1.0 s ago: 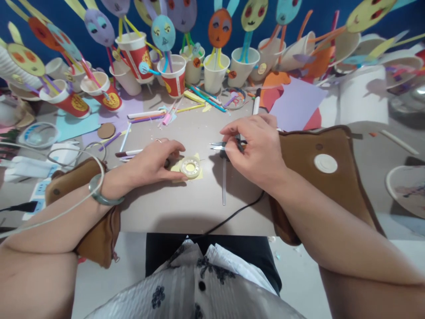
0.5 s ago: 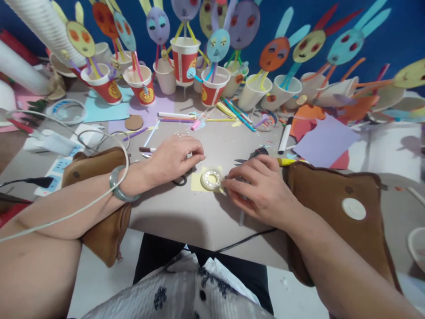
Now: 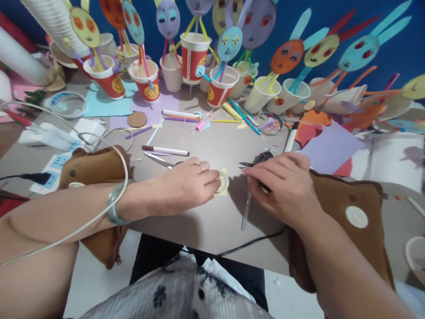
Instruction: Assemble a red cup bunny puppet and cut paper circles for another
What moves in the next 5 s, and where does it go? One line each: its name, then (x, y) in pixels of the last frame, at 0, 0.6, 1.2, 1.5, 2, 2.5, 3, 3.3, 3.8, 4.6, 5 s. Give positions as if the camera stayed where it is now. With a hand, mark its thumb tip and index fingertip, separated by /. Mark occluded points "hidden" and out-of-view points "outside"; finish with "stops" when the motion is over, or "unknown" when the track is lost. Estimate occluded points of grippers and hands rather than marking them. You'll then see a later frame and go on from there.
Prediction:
white marker with brown cap: (165, 151) (165, 151) (165, 151) (165, 151) (165, 151) (177, 135) (198, 134) (201, 136) (212, 145) (229, 166) (215, 195)
left hand: (215, 190)/(214, 184) (206, 208)/(222, 185) (202, 212)/(221, 187) (199, 221)/(221, 187) (202, 224)/(217, 189) (200, 223)/(218, 189) stops
right hand: (249, 173)/(242, 174) (302, 154)/(297, 154) (300, 153)/(297, 154) (279, 156)/(278, 157) (179, 150)/(180, 148) (185, 135)/(182, 134) (201, 138)/(200, 139) (202, 139)/(203, 141) (212, 149)/(213, 148) (225, 168)/(231, 168) (225, 193)/(223, 200)

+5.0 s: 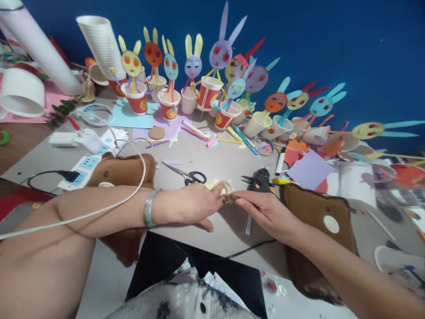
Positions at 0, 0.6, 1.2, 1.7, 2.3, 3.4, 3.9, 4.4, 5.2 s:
clear tape roll: (226, 188) (227, 190) (228, 190) (227, 190) (227, 190) (226, 191) (225, 194) (221, 196) (221, 196)
white marker with brown cap: (230, 198) (219, 216) (223, 221) (222, 220) (221, 219) (246, 226) (267, 193) (240, 179) (237, 162)
left hand: (210, 227)/(225, 198) (210, 213)/(227, 196) (211, 203)/(228, 194) (211, 203)/(229, 193) (209, 202)/(227, 194) (217, 216)/(224, 196) (234, 198)/(235, 184) (238, 186)/(234, 186) (236, 168)/(225, 165)
right hand: (236, 198)/(232, 206) (213, 218)/(218, 227) (221, 224)/(238, 238) (235, 224)/(232, 230) (222, 218)/(231, 237) (250, 229)/(260, 244) (264, 196)/(254, 206) (238, 180)/(230, 198) (239, 146)/(250, 169)

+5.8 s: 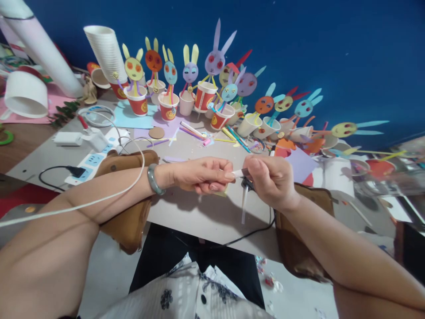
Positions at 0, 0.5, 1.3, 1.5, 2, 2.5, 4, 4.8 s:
white marker with brown cap: (236, 175) (233, 162) (234, 183) (230, 166) (218, 156) (268, 154) (230, 153) (215, 160)
left hand: (245, 179)/(225, 177) (234, 165)/(229, 164) (236, 187)/(230, 192) (234, 169)/(228, 176) (225, 146)/(218, 152) (225, 177)/(223, 179) (209, 207)/(223, 195) (218, 222)/(223, 194)
right hand: (249, 160)/(252, 181) (249, 154)/(252, 174) (242, 193)/(260, 200) (252, 193)/(270, 198) (223, 162)/(226, 141) (262, 152)/(251, 143) (222, 156)/(224, 162) (207, 163)/(212, 169)

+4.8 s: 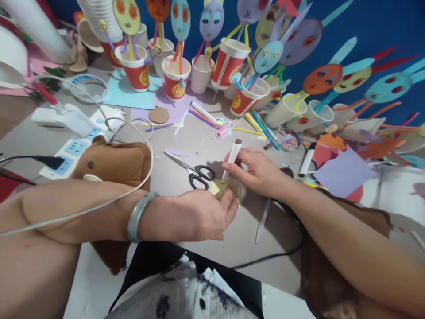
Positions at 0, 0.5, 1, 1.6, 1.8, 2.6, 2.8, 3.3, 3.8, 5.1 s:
white marker with brown cap: (231, 159) (238, 158) (254, 162) (276, 179) (280, 191) (243, 241) (226, 231) (219, 209) (219, 213) (260, 225)
left hand: (226, 239)/(236, 201) (224, 237)/(235, 201) (220, 234)/(235, 201) (217, 233)/(235, 201) (217, 233)/(236, 201) (214, 198)/(242, 174) (214, 196)/(241, 172) (219, 195)/(240, 174) (218, 194)/(240, 176) (215, 194)/(239, 178)
right hand: (219, 164)/(226, 170) (227, 160)/(231, 165) (242, 164)/(244, 170) (260, 179)/(261, 185) (264, 188)/(265, 192) (249, 243)/(230, 235) (229, 233)/(220, 222) (217, 217)/(216, 213) (218, 220)/(216, 213) (258, 219)/(249, 217)

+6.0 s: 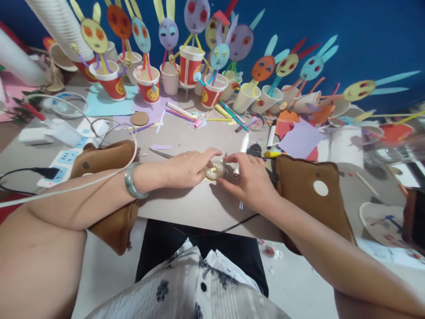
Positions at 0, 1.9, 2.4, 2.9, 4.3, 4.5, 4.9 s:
clear tape roll: (214, 169) (220, 140) stops
white marker with brown cap: (242, 152) hidden (260, 153) (304, 184) (280, 141) (250, 145) (237, 143)
yellow glue tube with white end: (272, 154) (272, 154) (272, 154) (272, 154) (255, 157) (238, 169) (221, 167)
left hand: (203, 169)/(219, 155) (196, 172)/(192, 177) (198, 172)/(195, 175) (198, 171)/(193, 176) (186, 158)/(193, 159) (199, 163)/(207, 153) (210, 166)/(211, 161)
right hand: (219, 176)/(224, 162) (279, 135)/(283, 124) (247, 166)/(246, 168) (279, 190)/(282, 194) (256, 160)/(254, 152) (233, 170)/(233, 162) (215, 168)/(227, 161)

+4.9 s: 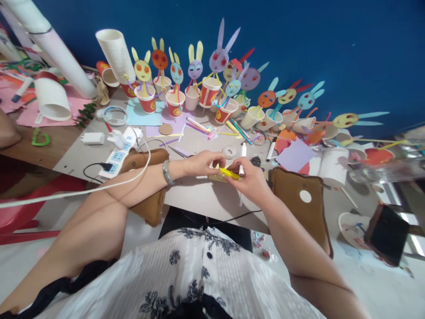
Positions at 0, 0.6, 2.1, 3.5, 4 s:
white marker with brown cap: (242, 158) (246, 156) (235, 175) stops
yellow glue tube with white end: (229, 174) (224, 161) (218, 164) (219, 166) (219, 158)
left hand: (221, 172)/(222, 168) (221, 168)/(220, 165) (213, 168)/(216, 164) (213, 170)/(219, 166) (217, 161)/(216, 158)
right hand: (225, 174)/(234, 170) (224, 165)/(232, 157) (226, 184)/(223, 183) stops

